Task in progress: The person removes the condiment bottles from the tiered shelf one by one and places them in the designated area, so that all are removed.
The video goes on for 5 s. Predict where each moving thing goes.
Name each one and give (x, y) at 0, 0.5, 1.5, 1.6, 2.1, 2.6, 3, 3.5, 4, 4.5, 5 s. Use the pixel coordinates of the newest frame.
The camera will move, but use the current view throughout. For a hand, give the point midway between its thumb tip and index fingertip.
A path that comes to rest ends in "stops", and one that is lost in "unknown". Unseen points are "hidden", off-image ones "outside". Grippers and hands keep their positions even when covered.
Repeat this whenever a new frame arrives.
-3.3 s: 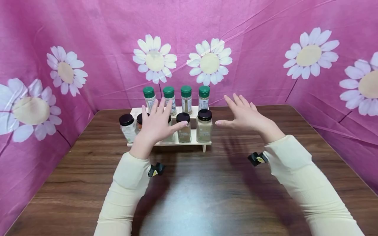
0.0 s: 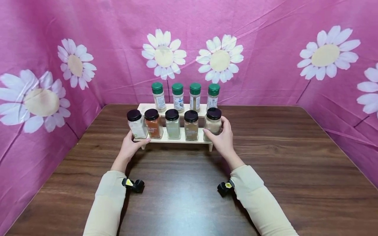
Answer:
black-lidded jar of beige spice: (213, 125) (213, 125) (224, 128) (225, 127) (233, 123) (231, 118) (228, 113) (226, 110) (222, 109) stops
right hand: (216, 123) (216, 124) (228, 128) (230, 127) (237, 122) (235, 116) (232, 111) (230, 108) (227, 107) stops

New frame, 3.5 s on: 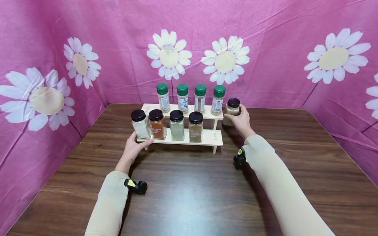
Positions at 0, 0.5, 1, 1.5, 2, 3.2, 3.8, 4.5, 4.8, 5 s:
right hand: (235, 110) (231, 109) (229, 109) (229, 109) (230, 108) (238, 114) (237, 120) (225, 129) (215, 130) (210, 130)

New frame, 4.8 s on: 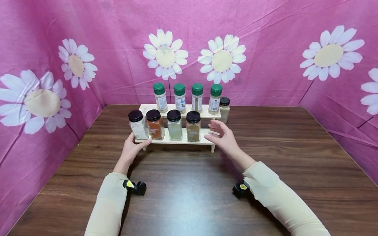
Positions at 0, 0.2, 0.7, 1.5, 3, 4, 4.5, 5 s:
black-lidded jar of brown spice: (193, 127) (193, 127) (193, 127) (193, 126) (219, 132) (244, 131) (244, 124) (244, 116)
right hand: (213, 129) (208, 129) (198, 126) (194, 123) (219, 128) (247, 129) (249, 121) (247, 113)

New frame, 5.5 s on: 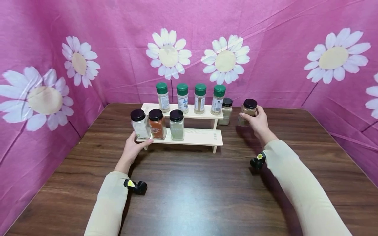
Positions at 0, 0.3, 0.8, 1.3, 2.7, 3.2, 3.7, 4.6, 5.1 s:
right hand: (250, 109) (249, 109) (251, 108) (249, 109) (252, 109) (257, 112) (261, 114) (251, 124) (233, 126)

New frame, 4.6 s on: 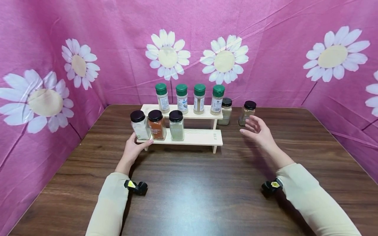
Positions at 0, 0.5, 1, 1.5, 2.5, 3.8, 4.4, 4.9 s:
black-lidded jar of pale green spice: (177, 126) (177, 126) (177, 126) (177, 126) (176, 126) (190, 126) (208, 129) (226, 132)
right hand: (251, 123) (233, 126) (210, 127) (193, 128) (180, 125) (195, 124) (214, 128) (232, 132)

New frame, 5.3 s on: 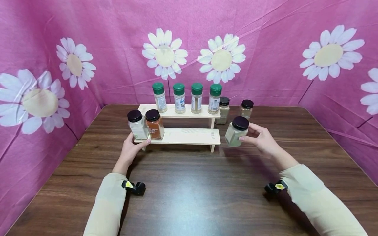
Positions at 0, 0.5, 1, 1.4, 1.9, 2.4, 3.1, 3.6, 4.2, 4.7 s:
black-lidded jar of pale green spice: (237, 132) (250, 131) (260, 127) (263, 124) (267, 120) (267, 115) stops
right hand: (244, 132) (260, 132) (270, 127) (274, 124) (276, 118) (276, 113) (278, 113) (276, 112) (277, 113) (281, 114)

